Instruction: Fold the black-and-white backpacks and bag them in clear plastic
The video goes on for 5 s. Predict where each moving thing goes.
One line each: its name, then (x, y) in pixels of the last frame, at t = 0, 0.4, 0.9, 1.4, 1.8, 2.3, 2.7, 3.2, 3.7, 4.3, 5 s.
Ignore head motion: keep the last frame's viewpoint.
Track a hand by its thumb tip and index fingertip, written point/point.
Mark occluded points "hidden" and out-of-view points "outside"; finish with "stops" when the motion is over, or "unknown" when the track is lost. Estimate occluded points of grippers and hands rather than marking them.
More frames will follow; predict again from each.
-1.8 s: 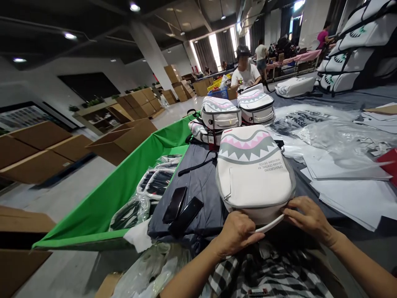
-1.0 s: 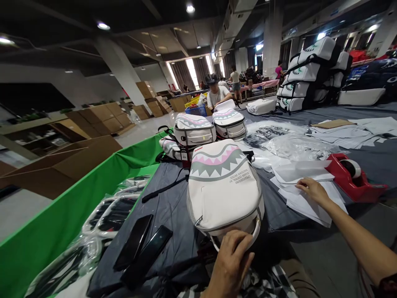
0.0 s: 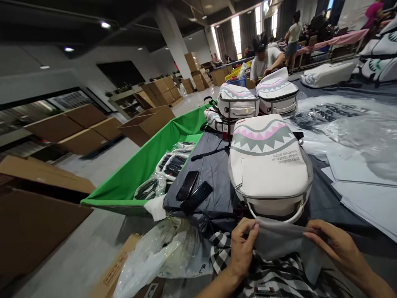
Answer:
white and black shark-print backpack: (270, 166) (270, 166) (269, 166) (267, 166) (269, 165) (268, 168) (269, 168) (268, 157) (271, 160) (266, 165) (264, 166)
white tissue paper sheet: (287, 244) (262, 235) (265, 230) (285, 220) (284, 211) (273, 215) (275, 217) (285, 202) (282, 200) (271, 214) (270, 219)
left hand: (257, 224)/(261, 228) (243, 209)/(242, 207) (272, 225)/(274, 223) (262, 225)/(272, 225) (268, 223)/(274, 222) (263, 227)/(270, 223) (269, 227)/(265, 222) (260, 202)/(254, 197) (260, 197)/(259, 192) (263, 220)/(260, 215) (264, 216)/(264, 213)
right hand: (308, 235)/(307, 231) (294, 223)/(279, 217) (296, 228)/(289, 215) (304, 202)/(305, 206) (319, 203)/(321, 205) (298, 221)/(294, 218) (294, 219)/(292, 215) (296, 192)/(309, 190) (307, 179)/(305, 191) (295, 200)/(290, 207) (293, 208)/(290, 213)

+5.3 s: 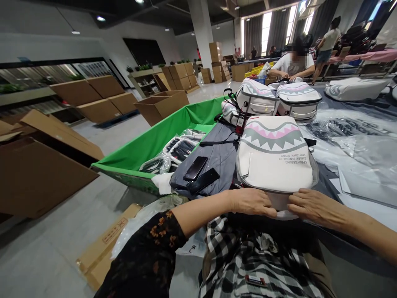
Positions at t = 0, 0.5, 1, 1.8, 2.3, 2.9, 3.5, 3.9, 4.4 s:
white tissue paper sheet: (282, 209) (281, 213) (280, 216) (290, 213) (288, 210) (290, 213) (286, 211) (291, 211) (290, 209)
left hand: (268, 212)/(267, 216) (268, 219)/(266, 221) (265, 224)/(264, 219) (284, 223)/(273, 220) (280, 221)/(271, 219) (282, 222)/(275, 218) (270, 215)/(273, 217) (275, 215)/(279, 217) (280, 215)/(276, 218)
right hand: (296, 204)/(293, 213) (293, 207)/(294, 212) (306, 222)/(296, 221) (305, 202)/(302, 211) (309, 199)/(303, 205) (306, 201)/(300, 213) (356, 218)/(348, 227) outside outside

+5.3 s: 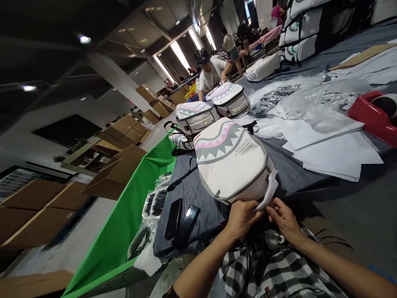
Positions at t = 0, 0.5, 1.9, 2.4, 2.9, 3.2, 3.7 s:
white and black shark-print backpack: (233, 162) (233, 163) (234, 166) (236, 162) (243, 160) (234, 163) (224, 168)
white tissue paper sheet: (267, 196) (267, 194) (266, 198) (264, 194) (230, 224) (208, 220) (208, 220)
left hand: (260, 212)/(261, 214) (263, 206)/(263, 216) (236, 228)/(245, 221) (219, 178)/(210, 171) (253, 221)/(260, 216) (233, 234)/(232, 221) (231, 198)/(223, 185)
right hand: (267, 206)/(269, 211) (265, 206)/(265, 209) (292, 185)/(286, 180) (271, 164)/(271, 163) (193, 196)/(184, 183) (271, 176)/(270, 172) (313, 150)/(318, 149)

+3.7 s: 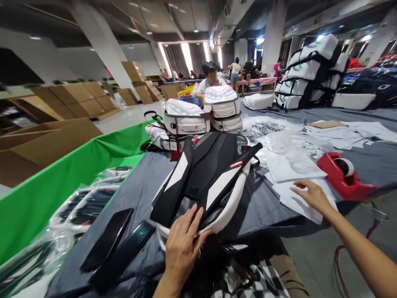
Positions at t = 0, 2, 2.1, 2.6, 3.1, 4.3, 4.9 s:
white and black shark-print backpack: (205, 184) (213, 173) (213, 173) (213, 173) (213, 169) (208, 174) (203, 176)
white tissue paper sheet: (301, 197) hidden (241, 251) (247, 251) (217, 254) (198, 275) (186, 291)
left hand: (205, 222)/(201, 204) (221, 255)/(220, 244) (219, 267)/(219, 253) (224, 268)/(226, 263) (232, 253)/(233, 247) (208, 240)/(208, 231) (198, 245)/(202, 240)

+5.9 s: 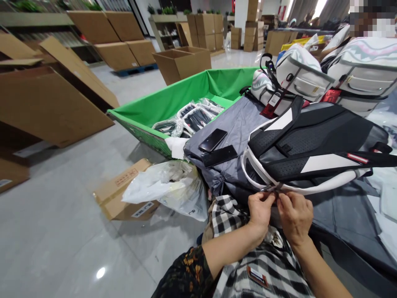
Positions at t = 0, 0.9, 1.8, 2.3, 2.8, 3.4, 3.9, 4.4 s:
white and black shark-print backpack: (310, 149) (311, 149) (288, 156) (280, 156) (282, 155) (309, 153) stops
white tissue paper sheet: (275, 214) (279, 219) (283, 225) (279, 222) (278, 222) (285, 222) (282, 220) (282, 224)
left hand: (276, 194)/(276, 196) (285, 195)/(289, 195) (290, 204)/(279, 198) (283, 201)/(273, 197) (282, 200)/(274, 196) (293, 203)/(285, 198) (284, 196)/(285, 194) (286, 197)/(285, 195)
right hand: (281, 193)/(279, 195) (282, 195)/(281, 199) outside outside outside (287, 201)/(284, 206) (291, 201)/(286, 205) (289, 204)/(290, 203)

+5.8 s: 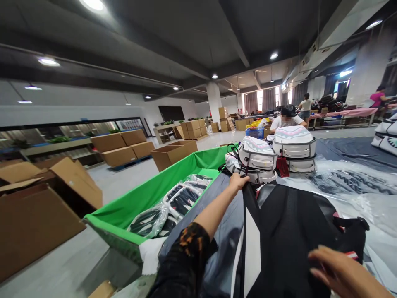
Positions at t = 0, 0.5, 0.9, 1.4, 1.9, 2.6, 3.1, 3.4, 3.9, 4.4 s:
white and black shark-print backpack: (295, 244) (282, 234) (281, 235) (283, 244) (293, 253) (297, 243) (297, 245) (290, 244) (291, 234) (288, 222)
left hand: (248, 175)/(246, 179) (245, 182)/(242, 186) (239, 190)/(238, 195) (249, 172)/(244, 174) (277, 193)/(272, 190) (324, 215)/(333, 220) (361, 205)/(366, 203) (314, 230)/(325, 227) (298, 253)/(283, 257) (256, 186)/(254, 182)
right hand: (305, 262)/(301, 257) (245, 190)/(245, 193) (247, 204)/(248, 208) (254, 188)/(253, 188) unknown

